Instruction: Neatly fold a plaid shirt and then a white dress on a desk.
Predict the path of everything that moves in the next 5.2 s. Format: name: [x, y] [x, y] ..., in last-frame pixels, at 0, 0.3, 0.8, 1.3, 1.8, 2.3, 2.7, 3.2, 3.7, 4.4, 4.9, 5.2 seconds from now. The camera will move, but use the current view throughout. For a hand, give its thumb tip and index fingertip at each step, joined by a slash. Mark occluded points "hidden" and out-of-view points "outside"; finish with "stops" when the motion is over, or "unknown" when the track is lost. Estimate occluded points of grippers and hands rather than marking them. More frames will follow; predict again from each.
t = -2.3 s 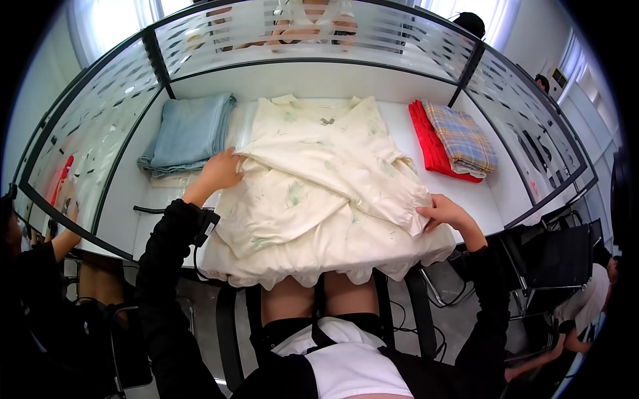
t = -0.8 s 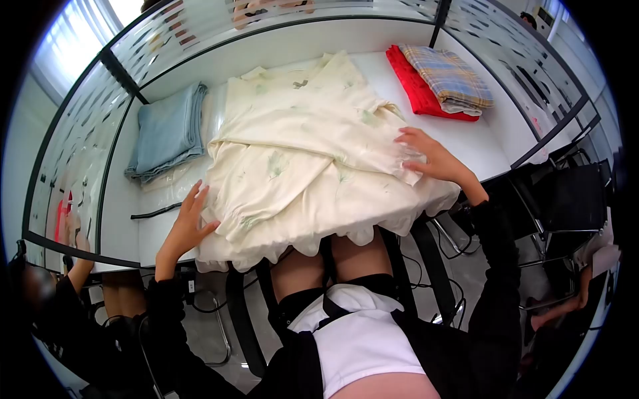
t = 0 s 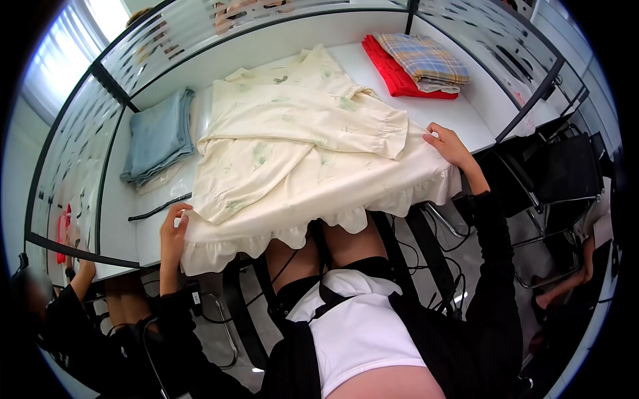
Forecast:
white ruffled dress: [305, 160] [303, 158] [288, 134] [297, 142] [297, 140] [294, 119] [292, 101] [291, 96] [280, 89] [299, 127] [302, 134] [305, 136]
left hand: [186, 217]/[189, 208] [188, 219]/[189, 210] [174, 117]/[184, 102] [221, 93]/[207, 95] [221, 80]/[223, 76] [206, 47]/[200, 45] [199, 25]/[191, 27] [197, 18]/[187, 19] [197, 27]/[187, 29] [235, 180]/[236, 165] [231, 194]/[232, 180] [236, 207]/[237, 195]
right hand: [425, 136]/[430, 136] [424, 138]/[431, 137] [365, 55]/[370, 57] [324, 53]/[335, 51] [320, 52]/[323, 48] [315, 13]/[317, 9] outside outside outside [381, 129]/[373, 116] [391, 133]/[383, 122] [390, 150]/[378, 133]

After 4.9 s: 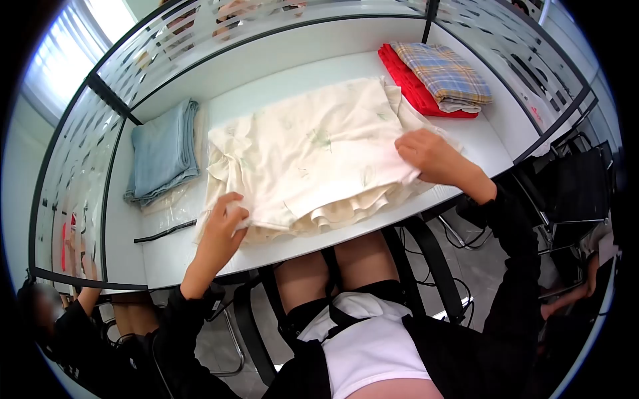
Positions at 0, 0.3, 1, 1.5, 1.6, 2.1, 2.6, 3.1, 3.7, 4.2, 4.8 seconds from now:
left hand: [243, 229]/[244, 217] [248, 241]/[249, 230] [250, 241]/[252, 230] [240, 152]/[240, 140] [258, 127]/[258, 114] [229, 141]/[227, 127] [219, 132]/[214, 124] [208, 127]/[207, 130] [205, 128]/[209, 126] [207, 128]/[211, 125] [209, 123]/[208, 115]
right hand: [413, 164]/[406, 153] [410, 180]/[399, 164] [418, 183]/[419, 167] [382, 126]/[380, 118] [346, 108]/[345, 99] [367, 108]/[366, 90] [375, 97]/[376, 82] [372, 99]/[368, 87] [371, 98]/[368, 87] unknown

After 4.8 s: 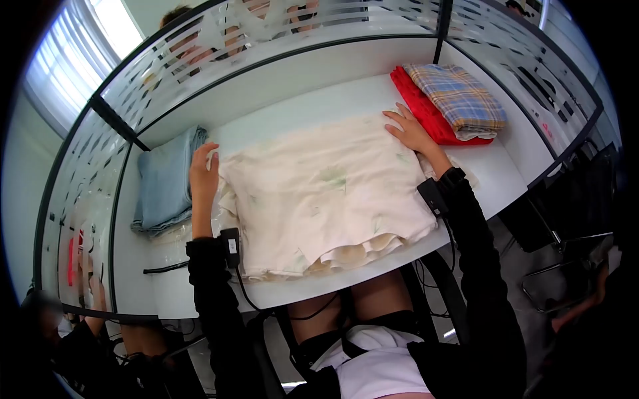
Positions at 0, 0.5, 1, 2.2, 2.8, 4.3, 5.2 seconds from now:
white ruffled dress: [326, 196] [330, 202] [325, 204] [314, 210] [369, 214] [374, 190] [350, 203]
left hand: [218, 157]/[217, 148] [283, 271]/[290, 245] [231, 231]/[219, 207] [208, 220]/[205, 189] [397, 136]/[384, 128] [358, 127]/[356, 110] [346, 230]/[316, 205]
right hand: [387, 128]/[385, 113] [394, 234]/[378, 206] [390, 247]/[383, 227] [284, 301]/[254, 279] [423, 156]/[388, 173] [475, 200]/[476, 189] [442, 191]/[441, 173]

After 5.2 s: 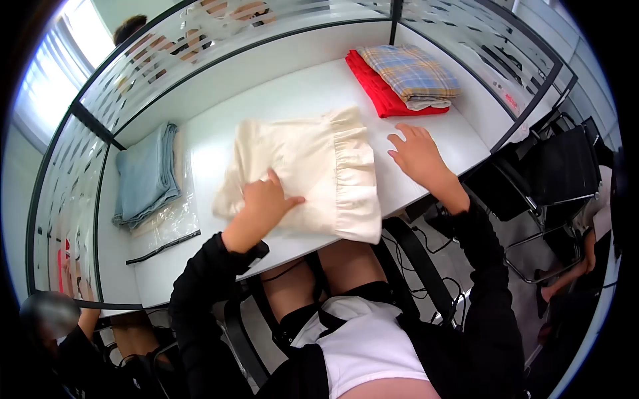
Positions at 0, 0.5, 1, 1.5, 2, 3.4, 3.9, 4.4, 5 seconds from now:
white ruffled dress: [305, 175] [302, 185] [304, 209] [304, 216] [302, 170] [301, 174] [301, 189] [311, 216] [308, 200]
left hand: [302, 199]/[273, 179] [288, 190]/[293, 161] [267, 269]/[256, 221] [259, 267]/[286, 262] [253, 171]/[256, 176] [298, 179]/[296, 155] [269, 213]/[260, 183] [279, 261]/[289, 244] [204, 138]/[248, 139]
right hand: [393, 156]/[390, 138] [327, 256]/[303, 218] [362, 230]/[344, 205] [359, 236]/[345, 235] [354, 166]/[356, 174] [316, 188]/[311, 152] [333, 231]/[321, 171] [336, 232]/[326, 222] [326, 190]/[312, 168]

